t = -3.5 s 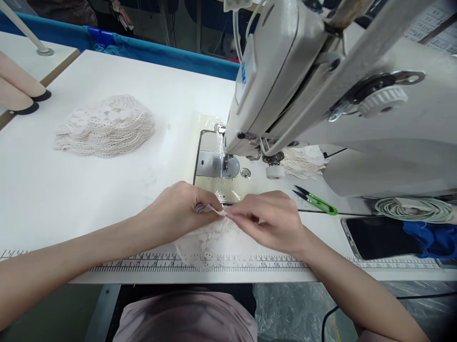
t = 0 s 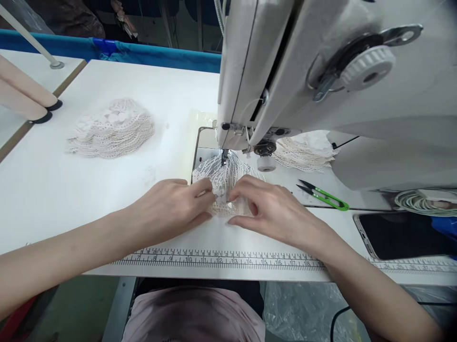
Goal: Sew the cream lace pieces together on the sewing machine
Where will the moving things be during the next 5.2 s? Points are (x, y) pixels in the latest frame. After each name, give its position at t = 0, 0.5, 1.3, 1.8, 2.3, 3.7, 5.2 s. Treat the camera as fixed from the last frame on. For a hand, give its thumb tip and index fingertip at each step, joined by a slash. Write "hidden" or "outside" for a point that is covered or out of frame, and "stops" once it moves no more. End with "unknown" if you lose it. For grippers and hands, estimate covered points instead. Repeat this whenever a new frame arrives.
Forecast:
cream lace piece: (224, 184) (227, 179) (229, 172) (227, 180) (226, 174) (223, 167) (222, 155)
left hand: (208, 203)/(207, 203) (220, 183)/(214, 185) (225, 178)/(200, 189) (209, 195)/(226, 190) (212, 188)/(228, 182) (216, 191)/(227, 182) (214, 182)/(225, 173)
right hand: (232, 210)/(233, 203) (235, 186)/(233, 183) (246, 175)/(233, 175) (239, 193)/(230, 193) (241, 187)/(229, 188) (234, 183)/(226, 184) (231, 183)/(228, 174)

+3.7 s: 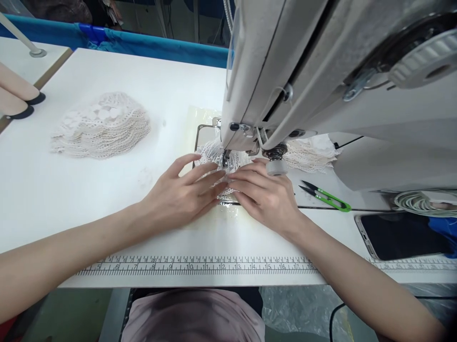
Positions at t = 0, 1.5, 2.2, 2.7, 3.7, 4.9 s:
cream lace piece: (225, 169) (223, 156) (222, 153) (220, 148) (227, 192) (226, 184)
left hand: (218, 195)/(229, 185) (215, 184)/(227, 175) (219, 180)/(226, 170) (212, 167)/(223, 157) (222, 193)/(229, 176) (223, 209)/(225, 186)
right hand: (236, 186)/(228, 187) (232, 186)/(229, 176) (233, 180)/(231, 166) (233, 178)/(231, 165) (234, 180)/(233, 174) (233, 191)/(229, 187)

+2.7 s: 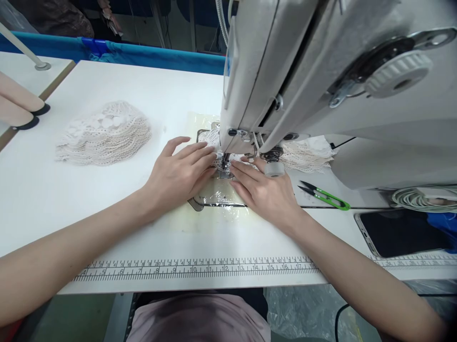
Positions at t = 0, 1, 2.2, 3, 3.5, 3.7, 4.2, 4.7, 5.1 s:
cream lace piece: (220, 152) (228, 194) (227, 186) (225, 181) (224, 177) (224, 175) (222, 171) (222, 166) (222, 163)
left hand: (213, 170)/(223, 160) (224, 195)/(230, 178) (224, 211)/(226, 188) (213, 194)/(226, 186) (215, 187)/(225, 178) (215, 187)/(224, 178) (219, 201)/(224, 185) (222, 202)/(223, 182) (222, 199)/(224, 179)
right hand: (234, 180)/(231, 168) (234, 182)/(233, 177) (234, 193)/(230, 189) (239, 192)/(226, 194) (239, 187)/(226, 186) (237, 190)/(223, 189) (234, 191)/(224, 187) (233, 189)/(226, 186) (233, 187)/(228, 183)

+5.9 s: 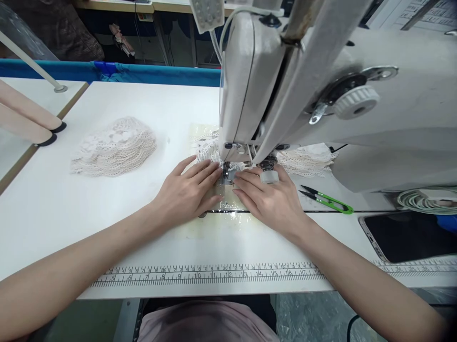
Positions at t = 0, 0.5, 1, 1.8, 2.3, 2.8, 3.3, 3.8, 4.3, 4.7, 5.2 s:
cream lace piece: (220, 157) (207, 191) (219, 223) (224, 222) (229, 229) (229, 236) (233, 221) (233, 213) (235, 204) (235, 198) (235, 196)
left hand: (222, 195)/(222, 169) (225, 245)/(220, 235) (220, 191)/(213, 190) (217, 196)/(217, 201) (219, 206)/(221, 210) (223, 209)/(225, 213) (221, 198)/(223, 195) (222, 200)/(231, 190) (223, 199)/(228, 187) (225, 198)/(228, 186) (226, 196)/(231, 183)
right hand: (236, 188)/(236, 181) (233, 213)/(215, 217) (247, 220)/(240, 240) (235, 202)/(231, 195) (239, 202)/(229, 200) (236, 220)/(235, 225) (228, 187)/(224, 188) (233, 194)/(232, 180) (232, 188)/(234, 173) (232, 186)/(232, 169) (235, 184)/(234, 167)

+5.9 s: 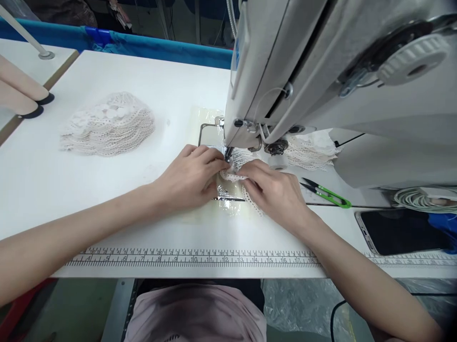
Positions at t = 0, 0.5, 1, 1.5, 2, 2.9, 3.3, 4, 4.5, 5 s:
cream lace piece: (241, 177) (242, 174) (240, 165) (241, 162) (242, 160) (241, 158) (240, 156) (232, 184) (224, 184) (205, 154)
left hand: (218, 178)/(229, 167) (225, 166)/(227, 173) (223, 191)/(233, 180) (228, 187)/(232, 172) (228, 184)/(229, 172) (228, 178)/(229, 168) (226, 176)/(229, 168) (225, 190)/(231, 174) (217, 179)/(211, 177) (217, 177)/(225, 163)
right hand: (246, 178)/(237, 173) (245, 172)/(236, 169) (241, 184)/(234, 188) (241, 177)/(235, 179) (236, 182)/(231, 173) (236, 179)/(231, 166) (236, 179)/(231, 165) (262, 169)/(239, 157) (263, 160)/(239, 160) (254, 175)/(234, 174)

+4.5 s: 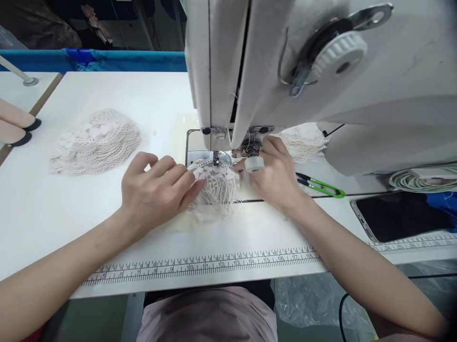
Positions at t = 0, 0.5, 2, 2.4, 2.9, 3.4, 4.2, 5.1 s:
cream lace piece: (213, 188) (190, 161) (188, 163) (189, 163) (203, 169) (187, 169) (185, 168) (185, 163)
left hand: (204, 185)/(197, 183) (204, 182)/(211, 167) (213, 196)/(216, 181) (206, 189)/(210, 186) (220, 169)/(215, 165) (207, 189)/(217, 182) (206, 189)/(218, 178) (206, 187)/(216, 178)
right hand: (249, 160)/(227, 163) (241, 176)/(223, 177) (234, 178)/(220, 174) (224, 178)/(213, 178) (222, 165)/(222, 168) (223, 187)/(218, 188) (222, 190)/(215, 183) (222, 187)/(217, 179)

